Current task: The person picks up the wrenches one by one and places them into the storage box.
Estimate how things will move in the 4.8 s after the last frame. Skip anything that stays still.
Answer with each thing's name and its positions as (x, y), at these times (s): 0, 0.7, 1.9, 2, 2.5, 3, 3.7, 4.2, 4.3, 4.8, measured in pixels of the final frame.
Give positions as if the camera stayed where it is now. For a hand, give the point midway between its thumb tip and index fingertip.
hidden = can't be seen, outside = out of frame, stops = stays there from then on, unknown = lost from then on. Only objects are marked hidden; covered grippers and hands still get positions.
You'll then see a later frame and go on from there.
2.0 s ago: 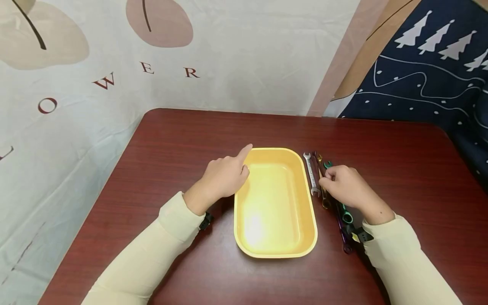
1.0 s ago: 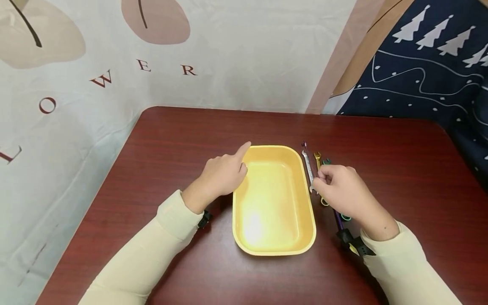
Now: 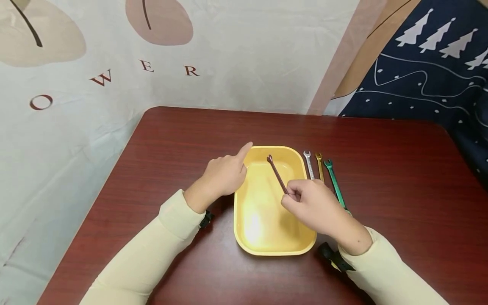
pink-purple combination wrench: (283, 187) (275, 198) (269, 204) (269, 205) (266, 211) (264, 215) (262, 216) stops
right hand: (291, 201) (278, 210) (271, 216) (271, 216) (269, 222) (267, 230) (265, 231) (263, 232) (262, 232) (256, 230)

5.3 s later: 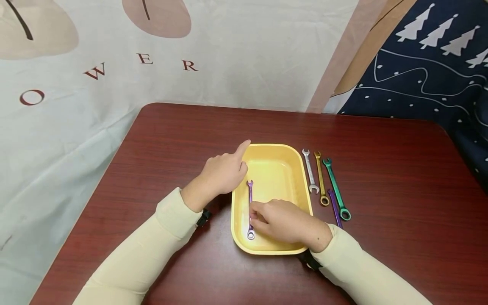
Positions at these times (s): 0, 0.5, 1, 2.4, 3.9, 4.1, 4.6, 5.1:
right hand: (247, 221) (247, 218) (252, 214) (270, 187) (297, 162) (298, 161) (300, 162) (303, 164)

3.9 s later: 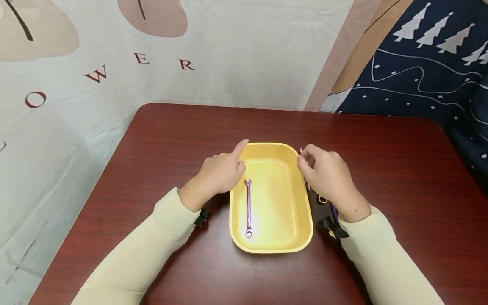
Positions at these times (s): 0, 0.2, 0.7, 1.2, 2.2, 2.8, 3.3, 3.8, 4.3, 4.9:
right hand: (295, 161) (296, 160) (298, 161) (301, 163) (305, 167) (305, 169) (304, 171) (304, 176) (305, 179) (305, 182)

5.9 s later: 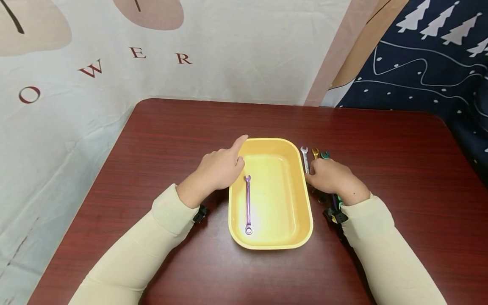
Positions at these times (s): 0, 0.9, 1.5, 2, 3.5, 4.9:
right hand: (303, 178) (303, 181) (304, 180) (305, 177) (305, 175) (302, 163)

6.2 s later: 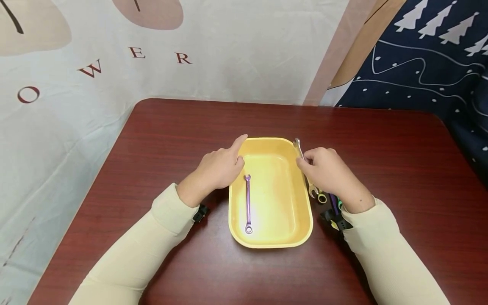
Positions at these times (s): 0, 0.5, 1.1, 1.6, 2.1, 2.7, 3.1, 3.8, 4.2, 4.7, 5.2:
silver open-end wrench: (305, 166) (304, 165) (300, 165) (294, 167) (291, 168) (284, 172) (278, 176) (270, 177) (266, 183) (264, 189) (264, 193)
right hand: (299, 166) (297, 165) (293, 165) (287, 168) (283, 170) (274, 174) (270, 178) (262, 181) (257, 188) (255, 193) (254, 196)

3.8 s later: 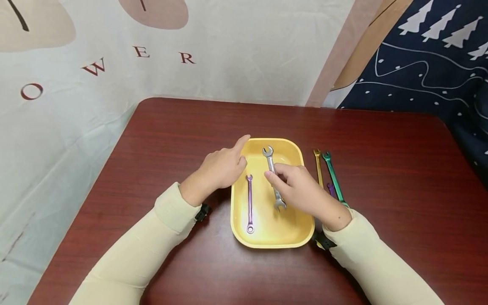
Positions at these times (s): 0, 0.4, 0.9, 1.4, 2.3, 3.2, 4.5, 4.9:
silver open-end wrench: (274, 177) (269, 183) (268, 189) (267, 193) (265, 195) stops
right hand: (265, 181) (260, 188) (258, 193) (257, 196) (256, 198) (259, 202) (257, 198) (259, 201)

